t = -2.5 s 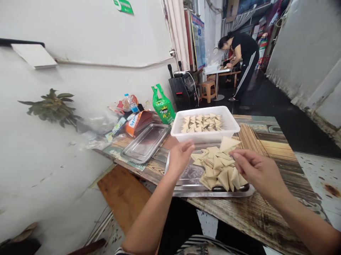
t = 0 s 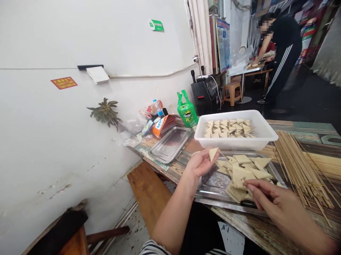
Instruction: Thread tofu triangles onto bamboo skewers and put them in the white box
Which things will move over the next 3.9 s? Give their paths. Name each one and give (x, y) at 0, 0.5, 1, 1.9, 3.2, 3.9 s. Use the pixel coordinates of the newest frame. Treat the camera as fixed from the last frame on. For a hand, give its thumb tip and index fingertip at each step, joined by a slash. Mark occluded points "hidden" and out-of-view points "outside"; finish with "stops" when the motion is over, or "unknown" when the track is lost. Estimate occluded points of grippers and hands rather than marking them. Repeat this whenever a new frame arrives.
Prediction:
folded tofu triangle: (213, 154) (207, 149) (210, 150) (209, 150) (217, 151) (224, 156)
left hand: (210, 150)/(212, 146) (204, 148)/(205, 146) (206, 148)/(207, 146) (206, 147)/(207, 145) (213, 147)/(214, 146) (220, 152)/(221, 152)

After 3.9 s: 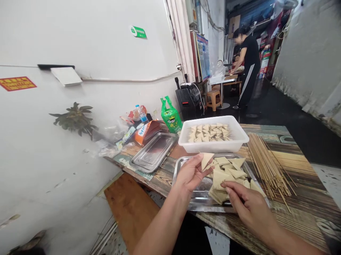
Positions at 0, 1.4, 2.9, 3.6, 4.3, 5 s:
bamboo skewer: (217, 174) (240, 149) (218, 176) (217, 173) (214, 180) (214, 179)
folded tofu triangle: (221, 178) (243, 152) (222, 179) (221, 178) (218, 184) (218, 183)
folded tofu triangle: (206, 159) (236, 141) (212, 168) (212, 165) (207, 172) (208, 172)
left hand: (203, 156)/(203, 156) (228, 180)/(236, 181) (187, 148)/(199, 151) (193, 153)/(195, 153) (189, 154)/(189, 154) (191, 154)/(192, 153)
right hand: (229, 190)/(221, 186) (252, 169)/(247, 164) (227, 187)/(223, 188) (229, 183)/(221, 185) (226, 195)/(220, 192) (227, 194)/(221, 191)

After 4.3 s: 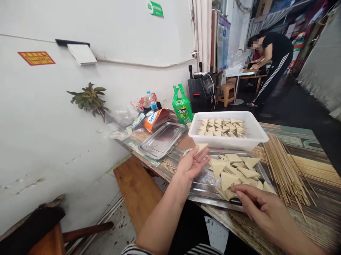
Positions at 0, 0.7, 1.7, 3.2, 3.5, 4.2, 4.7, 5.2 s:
bamboo skewer: (223, 176) (223, 175) (223, 174) (224, 172) (224, 173) (224, 170) (228, 168) (230, 167)
folded tofu triangle: (228, 181) (227, 180) (227, 180) (228, 178) (228, 178) (228, 175) (234, 173) (235, 172)
folded tofu triangle: (217, 167) (217, 167) (217, 167) (218, 165) (218, 165) (219, 162) (223, 162) (224, 162)
folded tofu triangle: (201, 148) (204, 148) (203, 146) (208, 149) (208, 150) (212, 151) stops
left hand: (199, 147)/(199, 146) (201, 147)/(202, 146) (199, 146)/(201, 146) (204, 146)/(206, 146) (205, 146)/(205, 145) (207, 147)/(212, 147) (205, 147)/(207, 144) (205, 147)/(209, 144)
right hand: (237, 194)/(229, 189) (237, 193)/(229, 189) (236, 193)/(228, 188) (238, 191)/(227, 186) (238, 191)/(228, 187) (239, 188)/(231, 184) (244, 187)/(239, 181) (245, 185)/(240, 180)

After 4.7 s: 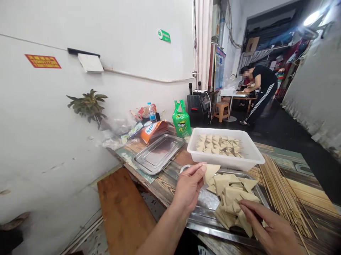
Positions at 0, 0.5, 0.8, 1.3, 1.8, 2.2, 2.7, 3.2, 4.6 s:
bamboo skewer: (228, 190) (229, 189) (242, 171) (229, 132) (215, 137) hidden hidden hidden hidden
folded tofu triangle: (233, 196) (234, 195) (251, 176) (233, 132) (216, 137) hidden hidden hidden hidden
folded tofu triangle: (222, 183) (223, 182) (237, 167) (226, 130) (209, 136) hidden hidden hidden hidden
folded tofu triangle: (210, 171) (211, 171) (223, 158) (218, 127) (203, 136) hidden hidden hidden hidden
left hand: (205, 167)/(207, 163) (206, 166)/(209, 163) (199, 169)/(201, 163) (198, 176)/(202, 177) (200, 178)/(203, 180) (203, 187)/(203, 183) (201, 194)/(200, 184) (197, 190)/(196, 184) (197, 209)/(195, 196)
right hand: (244, 213)/(239, 205) (245, 211)/(240, 204) (267, 188)/(261, 183) (239, 134)/(240, 137) (221, 136)/(221, 134) unknown

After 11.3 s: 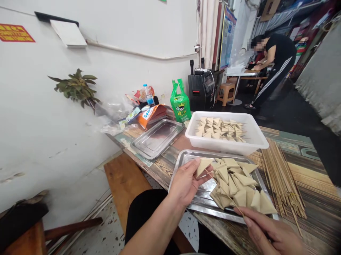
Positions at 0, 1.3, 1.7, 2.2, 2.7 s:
bamboo skewer: hidden (254, 171) (243, 173) (219, 195) (220, 195)
folded tofu triangle: (204, 166) (266, 188) (255, 191) (242, 201) (242, 202)
folded tofu triangle: hidden hidden (216, 157) (196, 154) (198, 157)
left hand: (199, 159)/(203, 161) (227, 174)/(220, 171) (223, 160)/(219, 160) (193, 152)/(199, 152) (195, 152)/(200, 152)

